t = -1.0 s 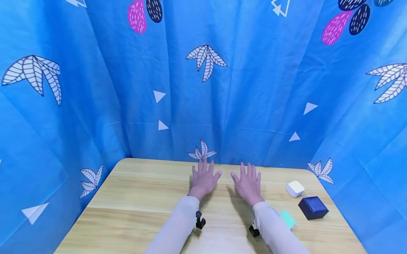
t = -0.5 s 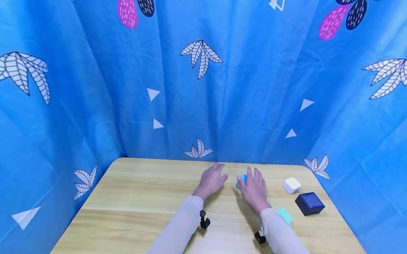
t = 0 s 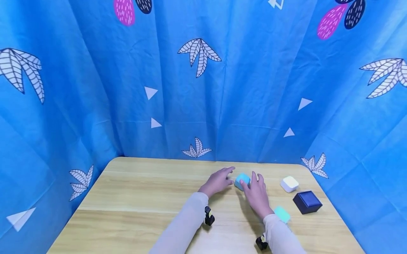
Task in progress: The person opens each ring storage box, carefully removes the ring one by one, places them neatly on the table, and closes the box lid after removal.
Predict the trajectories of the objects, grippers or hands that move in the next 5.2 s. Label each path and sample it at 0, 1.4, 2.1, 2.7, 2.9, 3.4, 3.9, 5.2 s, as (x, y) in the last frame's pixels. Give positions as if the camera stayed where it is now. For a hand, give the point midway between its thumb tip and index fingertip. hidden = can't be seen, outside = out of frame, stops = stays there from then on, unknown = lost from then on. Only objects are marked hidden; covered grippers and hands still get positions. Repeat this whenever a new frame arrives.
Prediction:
light blue ring box: (242, 182) (243, 181) (241, 183) (235, 185) (233, 185) (227, 188) (220, 190) (196, 195)
left hand: (233, 175) (240, 181) (238, 183) (232, 185) (230, 186) (223, 189) (217, 192) (192, 195)
right hand: (246, 177) (245, 182) (241, 184) (237, 186) (235, 186) (228, 189) (222, 191) (196, 196)

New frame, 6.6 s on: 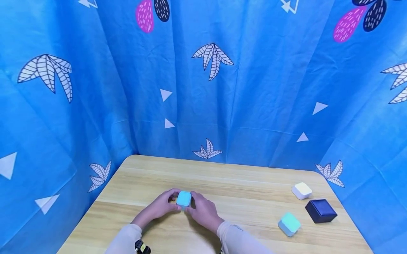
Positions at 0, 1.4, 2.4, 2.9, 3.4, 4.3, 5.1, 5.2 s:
light blue ring box: (184, 200) (167, 202) (162, 201) stops
left hand: (180, 200) (163, 202) (158, 200) stops
right hand: (185, 201) (167, 204) (162, 204) (160, 202) (159, 202) (159, 199) (160, 196) (160, 196)

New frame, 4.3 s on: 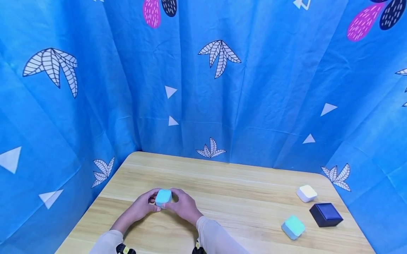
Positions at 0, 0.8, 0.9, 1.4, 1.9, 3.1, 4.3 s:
right hand: (162, 197) (163, 195) (163, 194) (164, 193) (165, 190) (168, 188) (158, 202)

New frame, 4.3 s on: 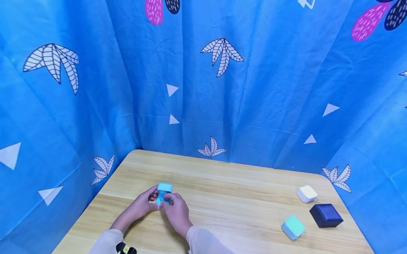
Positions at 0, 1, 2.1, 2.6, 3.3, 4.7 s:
small metal ring: (162, 201) (163, 202) (164, 202) (160, 208) (154, 223) (152, 224)
right hand: (158, 200) (160, 200) (161, 200) (158, 209) (151, 222) (149, 222)

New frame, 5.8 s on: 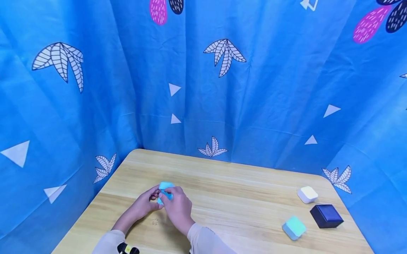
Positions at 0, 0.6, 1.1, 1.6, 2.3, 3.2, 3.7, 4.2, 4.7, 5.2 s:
right hand: (158, 193) (163, 186) (167, 182) (167, 184) (166, 186) (165, 193) stops

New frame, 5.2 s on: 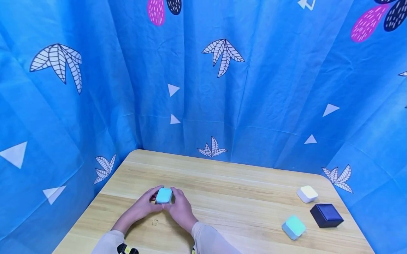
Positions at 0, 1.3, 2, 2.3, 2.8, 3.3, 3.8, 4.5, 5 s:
left hand: (161, 196) (166, 185) (183, 186) (194, 187) (214, 187) (231, 195) (249, 205) (270, 214) (279, 222)
right hand: (164, 196) (178, 192) (201, 191) (210, 193) unknown

